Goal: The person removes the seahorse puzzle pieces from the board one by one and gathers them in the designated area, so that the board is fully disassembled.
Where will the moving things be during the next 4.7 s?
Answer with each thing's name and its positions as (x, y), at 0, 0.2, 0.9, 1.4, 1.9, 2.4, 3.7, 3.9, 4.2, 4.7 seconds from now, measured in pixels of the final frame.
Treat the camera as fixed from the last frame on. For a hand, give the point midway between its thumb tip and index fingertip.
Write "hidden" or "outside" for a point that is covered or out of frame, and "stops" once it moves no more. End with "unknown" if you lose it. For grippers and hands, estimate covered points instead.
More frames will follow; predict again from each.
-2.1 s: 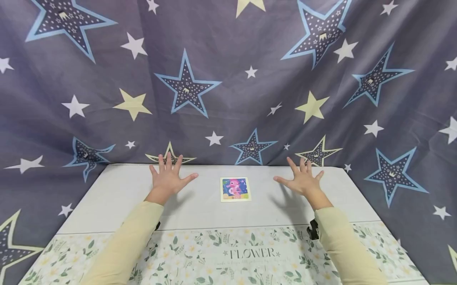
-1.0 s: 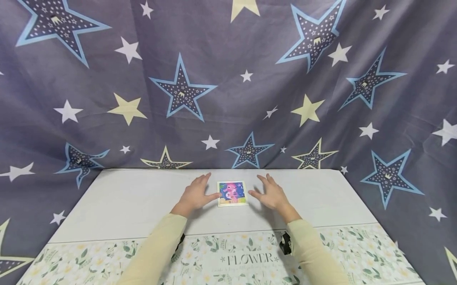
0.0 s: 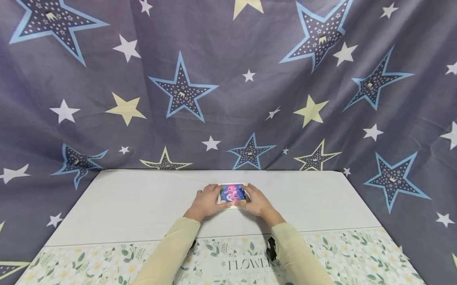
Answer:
seahorse puzzle board: (233, 195) (233, 195) (233, 198) (234, 207) (234, 215) (237, 224) stops
blue corner puzzle piece: (240, 188) (240, 188) (240, 190) (242, 197) (242, 204) (245, 213) stops
pink seahorse head puzzle piece: (232, 188) (232, 188) (232, 191) (234, 198) (234, 205) (237, 214) stops
left hand: (222, 194) (223, 194) (223, 200) (223, 207) (223, 216) (225, 227) (234, 229) stops
right hand: (235, 193) (234, 194) (234, 198) (236, 206) (237, 214) (239, 225) unknown

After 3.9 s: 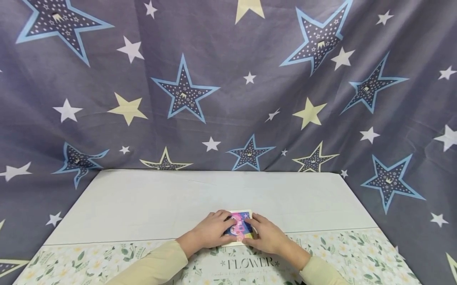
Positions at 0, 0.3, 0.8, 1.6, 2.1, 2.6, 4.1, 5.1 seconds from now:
right hand: (239, 228) (239, 228) (241, 217) stops

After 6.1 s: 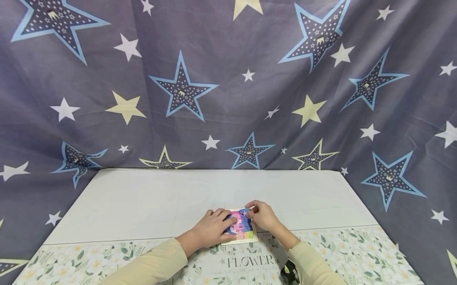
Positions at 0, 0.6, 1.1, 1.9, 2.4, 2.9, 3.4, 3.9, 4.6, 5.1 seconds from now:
blue corner puzzle piece: (245, 212) (244, 212) (247, 211) (255, 209) (263, 208) (272, 207) (279, 206) (282, 205) (289, 203) (294, 202)
right hand: (241, 210) (241, 209) (244, 207) (253, 205) (262, 203) (270, 202) (277, 201) (281, 201) (288, 199) (293, 199)

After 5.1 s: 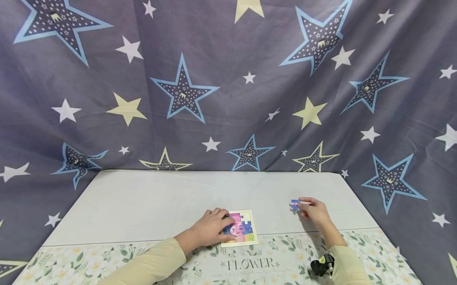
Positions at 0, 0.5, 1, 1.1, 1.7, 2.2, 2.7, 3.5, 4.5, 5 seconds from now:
blue corner puzzle piece: (295, 204) (301, 205) (306, 207) stops
right hand: (293, 201) (300, 201) (305, 204) stops

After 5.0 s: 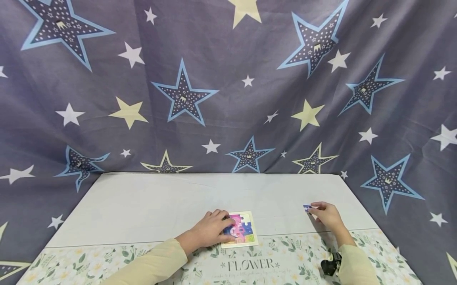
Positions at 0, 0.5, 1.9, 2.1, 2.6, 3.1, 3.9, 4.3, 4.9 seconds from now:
right hand: (305, 207) (298, 204) (269, 207) (265, 208) (257, 211) (250, 213) (243, 216) (239, 216) (237, 220)

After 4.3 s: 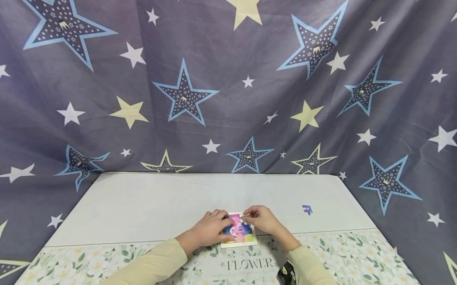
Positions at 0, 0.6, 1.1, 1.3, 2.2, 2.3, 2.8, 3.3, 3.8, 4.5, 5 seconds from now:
pink seahorse head puzzle piece: (235, 219) (235, 219) (235, 219) (235, 219) (235, 218) (235, 218) (235, 218) (237, 217) (241, 215) (249, 213) (257, 212)
right hand: (239, 216) (236, 220) (236, 219) (237, 220) (236, 219) (236, 219) (236, 218) (237, 218) (242, 217) (250, 215) (257, 214)

